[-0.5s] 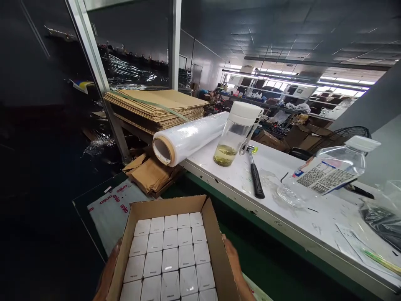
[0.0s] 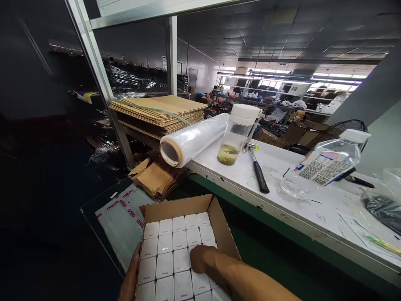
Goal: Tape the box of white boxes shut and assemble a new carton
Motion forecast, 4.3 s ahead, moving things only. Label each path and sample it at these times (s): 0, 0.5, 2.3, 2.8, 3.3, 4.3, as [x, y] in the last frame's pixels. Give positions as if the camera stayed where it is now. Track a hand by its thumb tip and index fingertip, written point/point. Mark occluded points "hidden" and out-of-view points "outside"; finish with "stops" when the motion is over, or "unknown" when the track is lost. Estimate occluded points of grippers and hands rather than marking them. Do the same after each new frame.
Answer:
cardboard carton of small white boxes: [182, 255] [184, 246] [178, 253] [181, 257] [180, 261] [179, 257]
right hand: [195, 268]/[194, 260] [222, 231]/[216, 224] [205, 265]/[215, 236] [221, 245]/[214, 237] [207, 263]/[218, 243] [207, 254]/[211, 238]

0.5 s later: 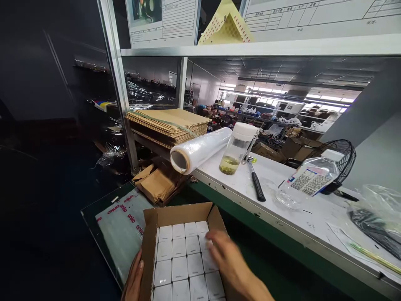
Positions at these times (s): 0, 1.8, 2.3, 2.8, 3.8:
cardboard carton of small white boxes: [183, 258] [177, 264] [180, 268] [180, 272] [179, 267]
right hand: [223, 238]/[217, 232] [205, 277]/[214, 248] [221, 255]/[214, 248] [207, 274]/[217, 255] [207, 264]/[211, 249]

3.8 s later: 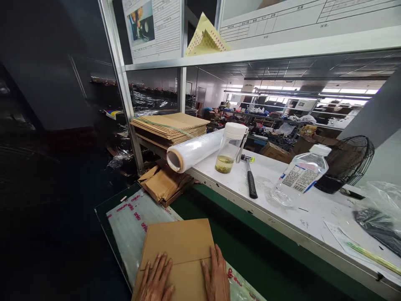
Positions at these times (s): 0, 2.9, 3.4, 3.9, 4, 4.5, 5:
cardboard carton of small white boxes: [178, 261] [177, 280] stops
orange tape dispenser: hidden [180, 267] [181, 270] [173, 273] [173, 273] [171, 271] [238, 262]
left hand: [168, 281]/[172, 259] [161, 262]/[166, 269] [146, 264]/[149, 272] [138, 276]/[142, 279] [139, 277]/[139, 277] [160, 296]/[156, 265] [160, 292]/[157, 263]
right hand: [205, 260]/[210, 247] [186, 269]/[182, 253] [186, 273]/[181, 258] [177, 275]/[172, 259] [177, 274]/[172, 259] [184, 278]/[169, 261] [246, 269]/[231, 255]

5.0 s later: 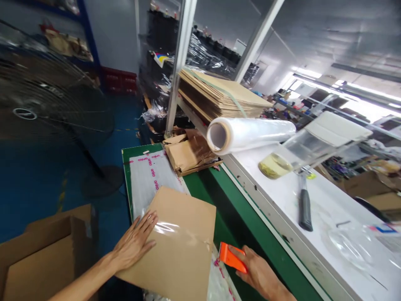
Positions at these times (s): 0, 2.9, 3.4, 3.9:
cardboard carton of small white boxes: [174, 244] hidden [176, 230] hidden
orange tape dispenser: [232, 258] [234, 277] hidden hidden
right hand: [238, 268]/[227, 247] [236, 288]/[242, 279] unknown

